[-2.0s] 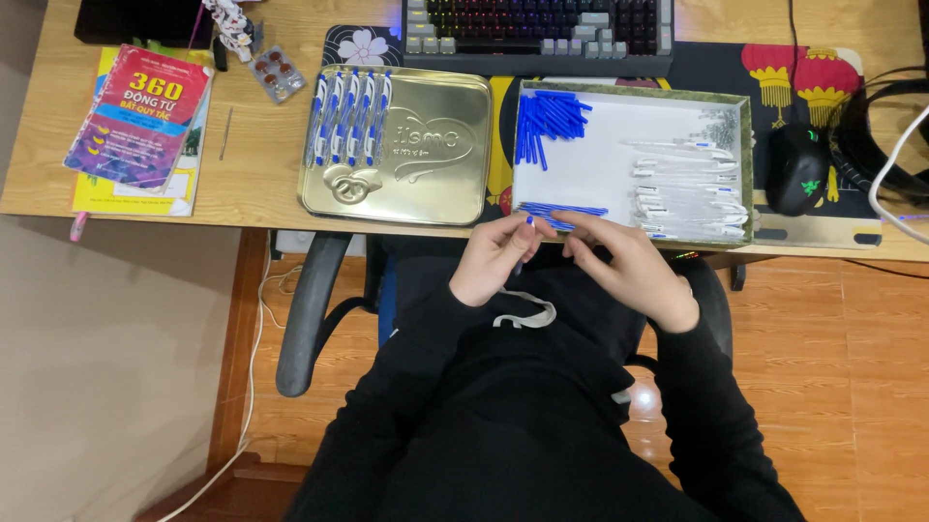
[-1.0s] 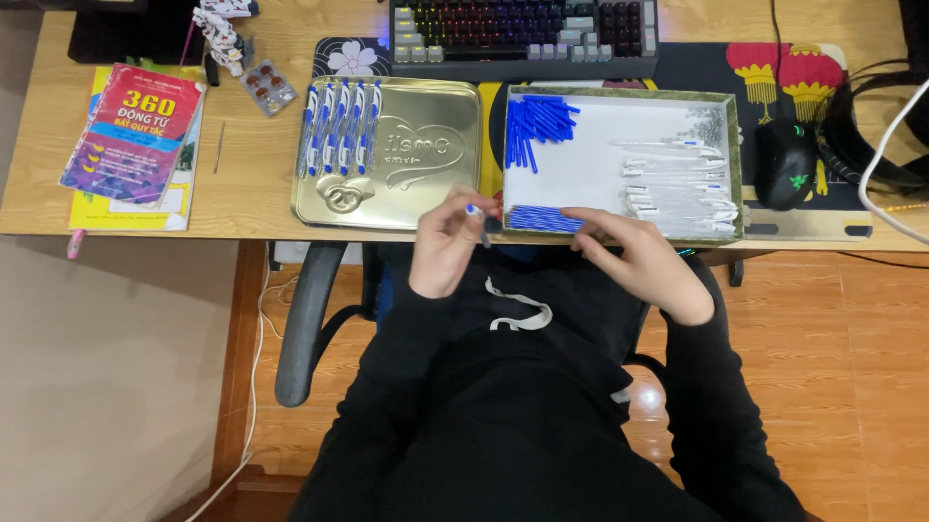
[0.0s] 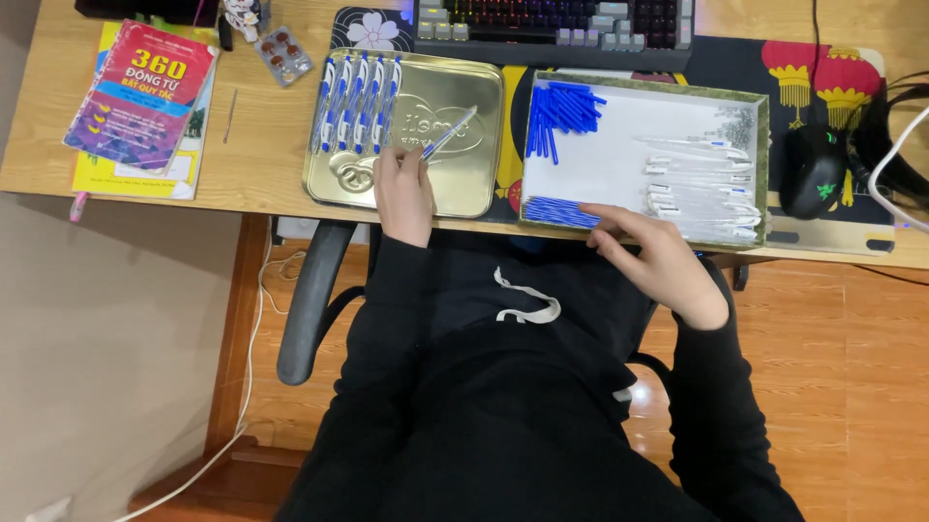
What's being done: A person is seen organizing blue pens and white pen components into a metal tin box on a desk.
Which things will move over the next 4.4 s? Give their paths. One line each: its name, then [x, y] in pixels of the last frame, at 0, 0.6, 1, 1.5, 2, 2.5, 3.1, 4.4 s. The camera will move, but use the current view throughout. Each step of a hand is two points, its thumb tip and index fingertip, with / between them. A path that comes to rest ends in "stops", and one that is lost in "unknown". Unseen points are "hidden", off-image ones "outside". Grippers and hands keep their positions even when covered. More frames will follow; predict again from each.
blue and white pen: [444, 138] [409, 120] [394, 101] stops
clear pen barrel with white clip: [690, 142] [690, 142] [690, 142] [674, 139] [688, 136] [703, 127] [706, 99] [581, 222]
left hand: [419, 161]/[421, 151] [407, 147]/[412, 141] [403, 129]/[400, 134] [454, 164]/[456, 163] [463, 166]/[470, 157] [467, 171]/[476, 162] [480, 175]/[489, 167] [568, 241]/[564, 213]
right hand: [597, 237]/[580, 206] [642, 204]/[626, 179] [677, 187]/[663, 164] [690, 148]/[687, 146] [703, 134]/[703, 135] [704, 137]/[710, 141] [710, 128]/[720, 128] [645, 211]/[651, 215]

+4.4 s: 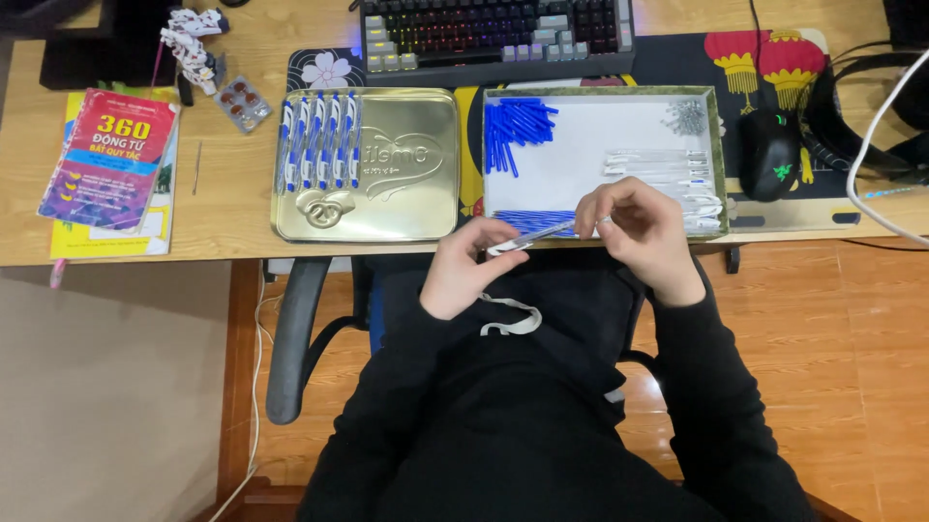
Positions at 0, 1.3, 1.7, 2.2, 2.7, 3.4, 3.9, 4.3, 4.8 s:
clear pen barrel with white clip: [531, 236] [504, 260] [459, 223] [466, 226] [466, 239] [482, 246] [466, 231] stops
thin blue ink refill: hidden hidden [528, 220] [531, 206] [530, 223] [514, 239] hidden hidden hidden
left hand: [525, 255]/[518, 228] [526, 259]/[532, 244] [478, 222]/[482, 206] [484, 228]/[490, 207] [492, 237]/[494, 227] [506, 245]/[506, 234] [490, 229]/[489, 217] stops
right hand: [587, 220]/[595, 223] [532, 262]/[520, 233] [528, 225]/[529, 217] [532, 212]/[533, 209] [542, 226]/[531, 225] [525, 240]/[519, 239] [521, 160]/[521, 151] [507, 168]/[509, 152] [518, 166]/[516, 143]

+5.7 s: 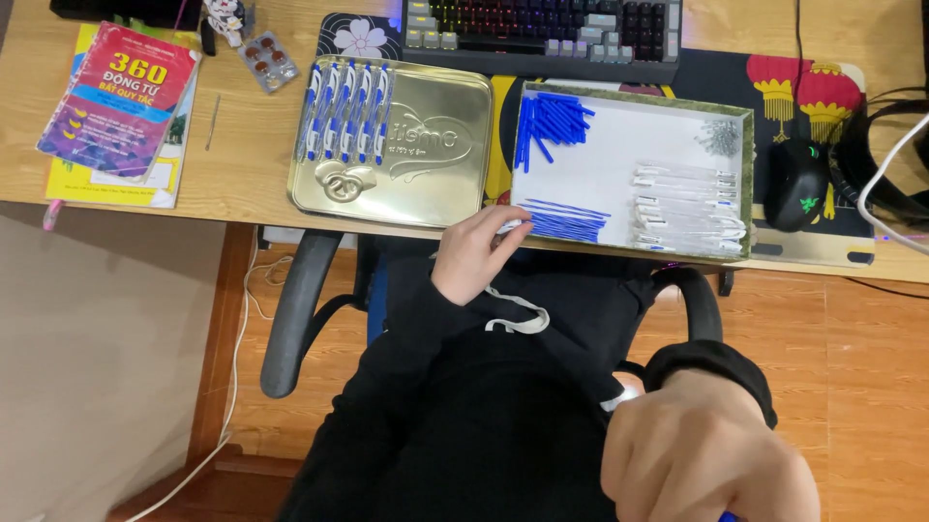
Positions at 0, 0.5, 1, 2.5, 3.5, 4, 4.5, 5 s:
clear pen barrel with white clip: [502, 229] [503, 229] [489, 239] [498, 249] [491, 236] [477, 249] [428, 284] [508, 263]
blue pen plunger tube: [729, 516] [724, 515] [558, 242] [538, 239] [459, 210] [425, 198] [442, 202] [458, 206]
left hand: [527, 231]/[525, 216] [527, 233]/[525, 217] [523, 238]/[532, 224] [537, 243]/[542, 229] [454, 192]/[448, 225] [422, 183]/[436, 230] [454, 193]/[451, 227] [464, 193]/[464, 216]
right hand: outside/[761, 521] [677, 507]/[759, 491] [551, 246]/[538, 233] [552, 242]/[534, 226] [782, 181]/[817, 151] stops

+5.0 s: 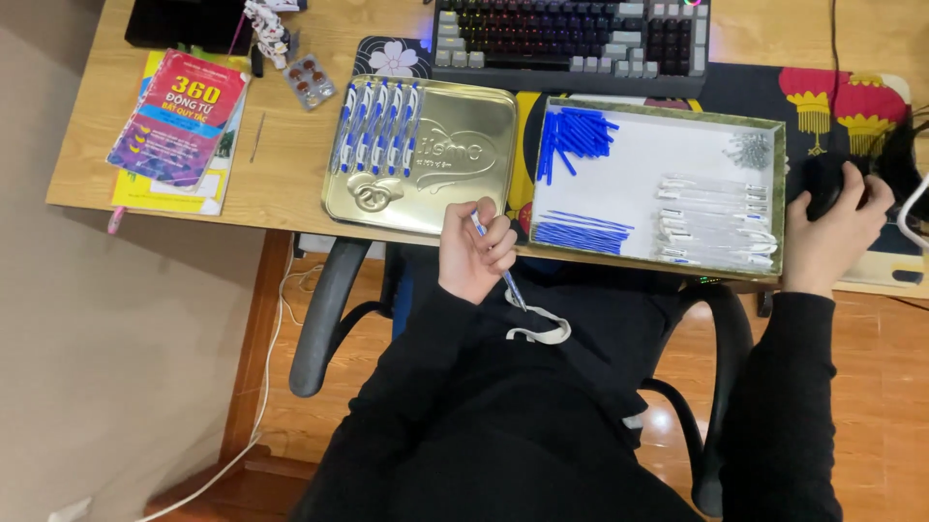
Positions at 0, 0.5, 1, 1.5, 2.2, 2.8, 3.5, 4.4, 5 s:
clear pen barrel with white clip: [498, 261] [491, 240] [477, 129] [459, 126] [427, 121] [417, 120] stops
clear pen barrel with white clip: hidden hidden [708, 176] [708, 176] [708, 176] [708, 176] [691, 172] [510, 190] [534, 223]
blue pen plunger tube: [475, 216] [447, 203] [487, 112] [471, 116] [426, 87] stops
left hand: [482, 204]/[482, 227] [441, 185]/[460, 215] [482, 132]/[478, 120] [462, 129]/[464, 129] [423, 108]/[425, 110] [454, 116]/[463, 107] [484, 152]/[496, 145] [485, 192]/[485, 193] [552, 237]/[552, 224]
right hand: [814, 196]/[847, 168] [813, 197]/[848, 167] [814, 199]/[850, 169] [810, 198]/[844, 167] [706, 209]/[711, 186] [700, 183]/[699, 185] [703, 177]/[700, 179] [733, 150]/[727, 145] [673, 163]/[680, 153]

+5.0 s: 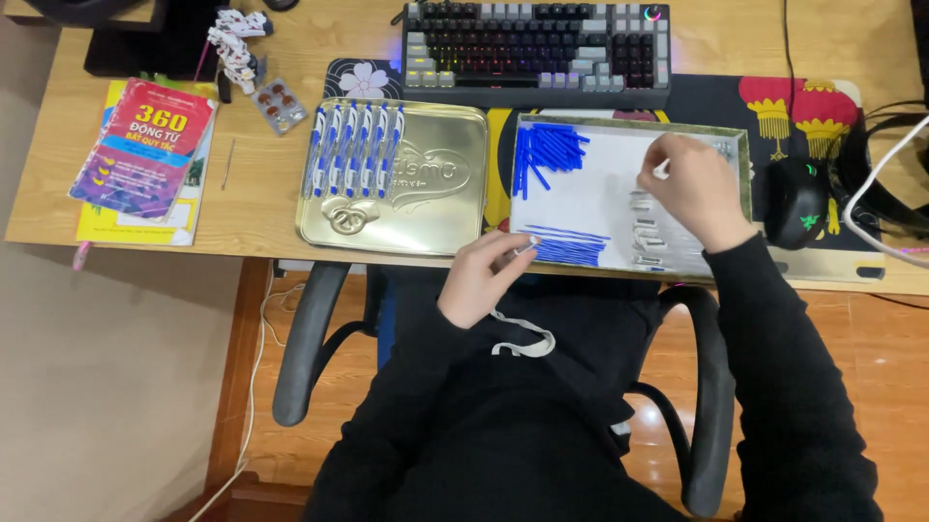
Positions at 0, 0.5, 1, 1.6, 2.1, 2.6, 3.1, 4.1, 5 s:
clear pen barrel with white clip: [514, 251] [518, 258] [510, 266] [507, 259] [500, 256] [487, 262] [504, 264] [493, 247] [476, 244]
thin blue ink refill: hidden hidden hidden [557, 235] [556, 227] [550, 244] [549, 253] hidden hidden
blue pen plunger tube: hidden hidden hidden hidden hidden hidden hidden [558, 168] [532, 239]
left hand: [534, 254]/[533, 241] [533, 257]/[539, 240] [531, 259]/[537, 245] [529, 257]/[533, 240] [524, 254]/[529, 234] [524, 253]/[525, 242] [528, 259]/[527, 251] [519, 247]/[518, 238] [507, 238]/[507, 230]
right hand: [646, 174]/[653, 164] [556, 246]/[547, 239] [546, 255]/[537, 236] [557, 239]/[559, 234] [561, 229]/[563, 228] [561, 241]/[559, 241] [565, 239]/[561, 245] [555, 181]/[558, 167] [547, 248]/[543, 238]

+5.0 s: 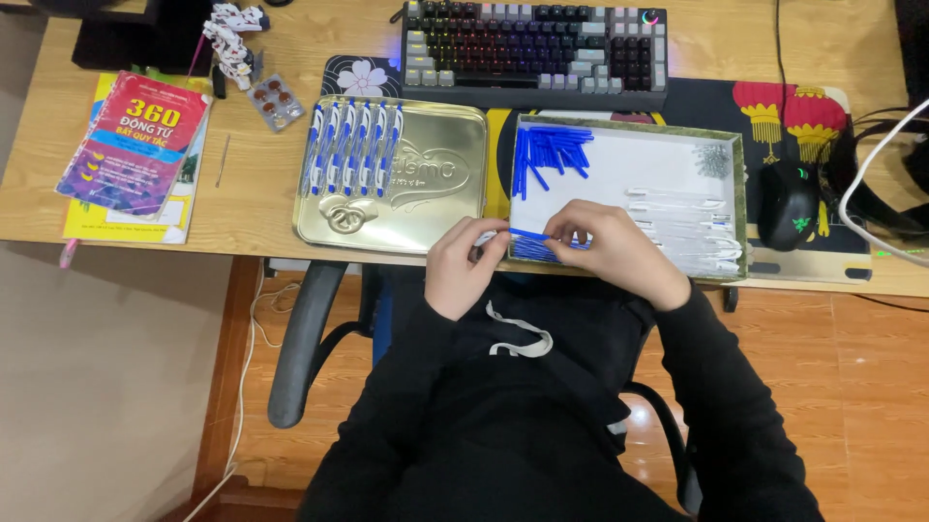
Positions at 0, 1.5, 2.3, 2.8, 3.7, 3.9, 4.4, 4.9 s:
clear pen barrel with white clip: [485, 239] [512, 263] [515, 260] [518, 259] [466, 269] [472, 246] [480, 252] [485, 254]
blue pen plunger tube: [533, 236] [545, 251] [533, 255] [531, 254] [485, 228] [474, 222] [479, 230] [484, 239]
left hand: [508, 235]/[508, 228] [536, 257]/[540, 248] [535, 255]/[538, 250] [533, 254]/[534, 245] [458, 227]/[460, 260] [482, 229]/[479, 258] [487, 236]/[486, 265] [494, 243]/[493, 264]
right hand: [548, 246]/[544, 235] [555, 253]/[550, 244] [543, 260]/[525, 248] [553, 276]/[525, 239] [781, 180]/[805, 164] [781, 180]/[803, 167] [773, 185]/[800, 168] [775, 186]/[796, 168]

